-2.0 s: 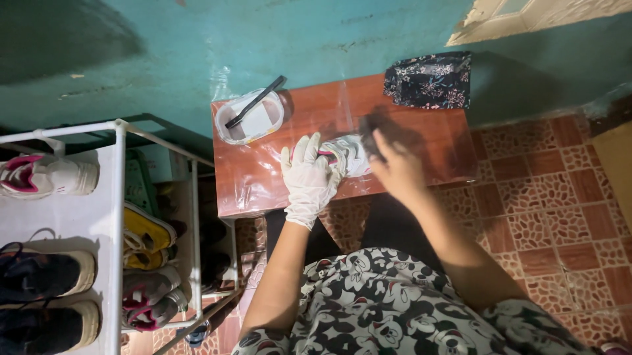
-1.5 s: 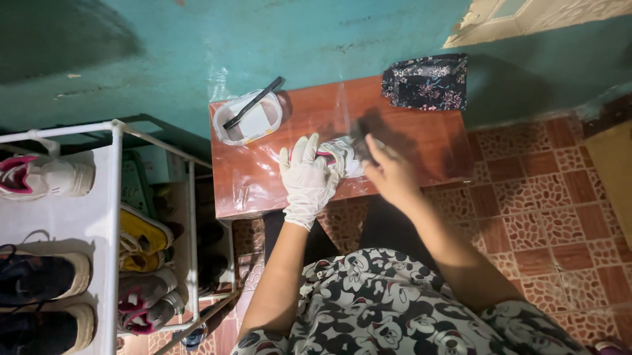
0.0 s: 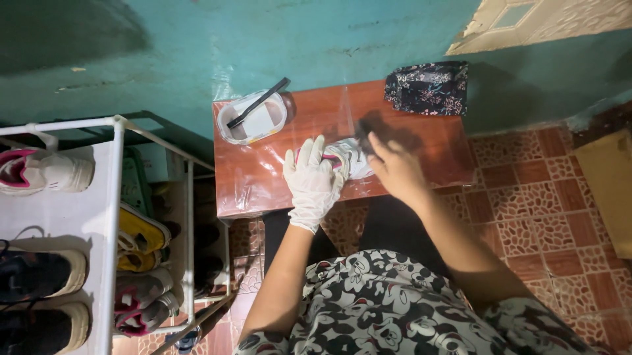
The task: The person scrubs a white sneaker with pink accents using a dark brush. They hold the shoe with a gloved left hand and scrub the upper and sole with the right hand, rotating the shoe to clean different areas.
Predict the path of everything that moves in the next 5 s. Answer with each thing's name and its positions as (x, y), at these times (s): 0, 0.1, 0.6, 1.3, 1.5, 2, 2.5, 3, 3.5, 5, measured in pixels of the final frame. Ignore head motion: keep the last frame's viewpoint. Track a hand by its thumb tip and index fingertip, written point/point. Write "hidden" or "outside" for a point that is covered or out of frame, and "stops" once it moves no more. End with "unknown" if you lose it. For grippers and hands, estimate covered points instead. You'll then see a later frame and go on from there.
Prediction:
dark scrubbing brush: (364, 139) (360, 142) (357, 149) (371, 153) (361, 160) (375, 152) (361, 147) (356, 146) (363, 144) (366, 160)
left hand: (338, 176)/(327, 169) (339, 176)/(328, 171) (345, 182)/(332, 178) (338, 174)/(325, 168) (337, 172)/(325, 169) (336, 172)/(323, 169) (326, 154)/(312, 162) (325, 152)/(309, 161) (324, 150)/(305, 160) (331, 159)/(314, 170)
right hand: (372, 160)/(369, 134) (372, 163)/(367, 137) (368, 172)/(363, 146) (376, 177)/(375, 155) (369, 181)/(367, 159) (376, 178)/(376, 154) (372, 174)/(371, 153) (364, 172)/(362, 152) (370, 173)/(368, 152) (361, 192)/(369, 157)

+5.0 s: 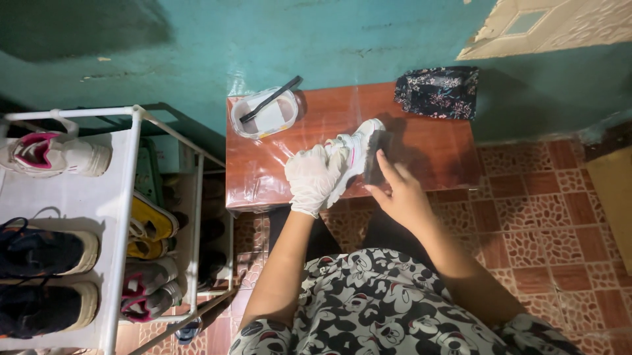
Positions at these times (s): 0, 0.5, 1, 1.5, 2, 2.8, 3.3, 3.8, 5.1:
dark scrubbing brush: (374, 158) (375, 157) (382, 149) (373, 160) (370, 168) (381, 157) (386, 159) (373, 169) (373, 183)
left hand: (340, 156)/(323, 165) (337, 154)/(321, 164) (336, 152)/(321, 164) (337, 151)/(332, 166) (340, 150)/(334, 167) (342, 152)/(337, 169) (339, 155)/(332, 167) (330, 146)/(326, 158) (348, 158)/(344, 164)
right hand: (368, 189)/(378, 155) (368, 187)/(381, 151) (362, 174)/(388, 138) (362, 184)/(379, 147) (362, 185)/(379, 145) (372, 179)/(393, 134) (372, 183)/(393, 148) (363, 187)/(386, 154) (368, 199)/(387, 159)

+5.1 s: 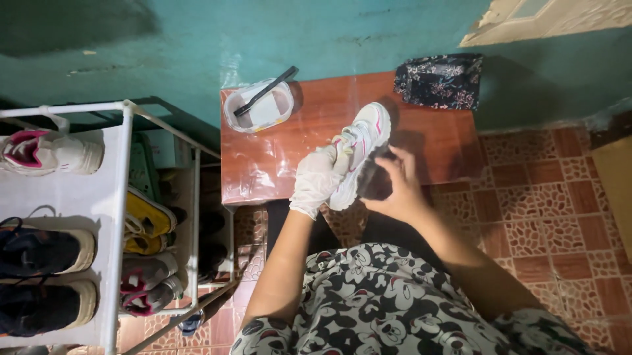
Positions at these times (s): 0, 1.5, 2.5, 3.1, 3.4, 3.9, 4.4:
white sneaker with pink accents: (355, 154) (361, 153) (369, 155) (368, 152) (365, 151) stops
dark scrubbing brush: (371, 177) (387, 155) (411, 152) (397, 136) (393, 133) (396, 137) (407, 145)
left hand: (345, 152)/(341, 157) (361, 162)/(352, 166) (373, 172)/(358, 168) (375, 170)/(367, 162) (375, 168)/(365, 159) stops
right hand: (366, 194)/(385, 152) (376, 179)/(405, 133) (400, 174)/(444, 132) (379, 157)/(417, 110) (376, 157)/(406, 107) (380, 160)/(401, 117) (390, 165)/(422, 122)

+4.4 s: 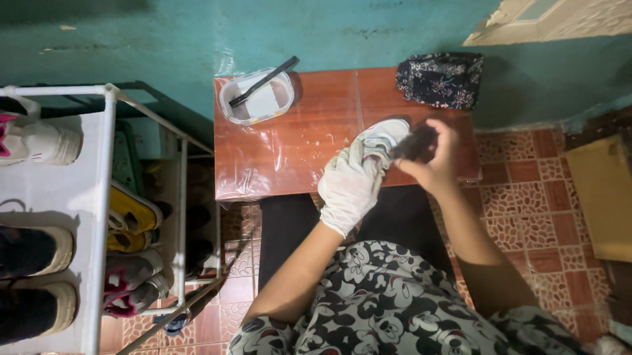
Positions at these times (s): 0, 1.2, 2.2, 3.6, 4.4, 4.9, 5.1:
white sneaker with pink accents: (371, 154) (357, 142) (357, 140) (357, 140) (355, 140) (356, 140) (360, 142)
dark scrubbing brush: (413, 144) (383, 148) (371, 159) (378, 147) (378, 142) (375, 147) (371, 164)
left hand: (379, 169)/(372, 161) (345, 137)/(334, 141) (346, 134)/(334, 138) (347, 138)/(335, 140) (348, 139)/(336, 143) (351, 142)/(338, 148) (352, 143)/(342, 147)
right hand: (395, 164)/(430, 121) (364, 170)/(396, 135) (356, 176)/(389, 145) (362, 176)/(393, 138) (365, 175)/(387, 134) (373, 177)/(382, 136) (373, 186)/(372, 148)

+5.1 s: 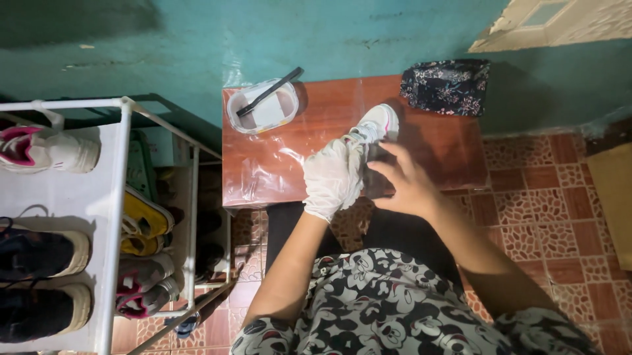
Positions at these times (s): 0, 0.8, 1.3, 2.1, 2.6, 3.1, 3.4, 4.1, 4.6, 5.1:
dark scrubbing brush: (373, 173) (379, 160) (378, 163) (392, 163) (388, 161) (364, 188) (364, 192) (364, 192) (356, 194) (363, 186)
right hand: (376, 194)/(374, 157) (382, 192)/(382, 151) (382, 193)/(375, 149) (375, 185)/(411, 145) (374, 185)/(405, 145) (358, 209)/(380, 161) (358, 217)/(382, 166) (358, 221)/(378, 170) (351, 219)/(373, 172) (356, 217)/(378, 166)

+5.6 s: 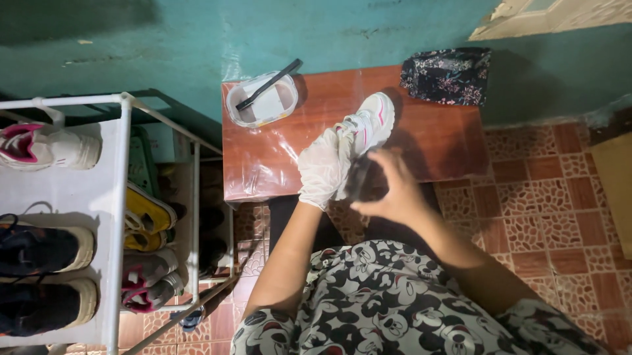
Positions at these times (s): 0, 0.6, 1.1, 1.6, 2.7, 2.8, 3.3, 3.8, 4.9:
white sneaker with pink accents: (359, 141) (361, 142) (361, 141) (360, 141) (356, 138) (358, 138) (357, 138) (350, 142) (343, 142)
dark scrubbing brush: (357, 177) (364, 175) (355, 192) (356, 185) (355, 183) (353, 190) (357, 178) (407, 148) (447, 157)
left hand: (347, 139)/(337, 146) (349, 139)/(338, 145) (350, 139)/(339, 144) (348, 139)/(339, 146) (344, 136)/(336, 142) (345, 136)/(336, 141) (346, 138)/(338, 139) (338, 139)/(329, 136) (324, 128)/(325, 134)
right hand: (354, 211)/(366, 157) (355, 210)/(370, 157) (356, 220)/(367, 164) (354, 214)/(369, 158) (350, 220)/(360, 169) (350, 220)/(362, 168) (353, 216)/(365, 163) (403, 163)/(424, 127) (458, 156)/(466, 153)

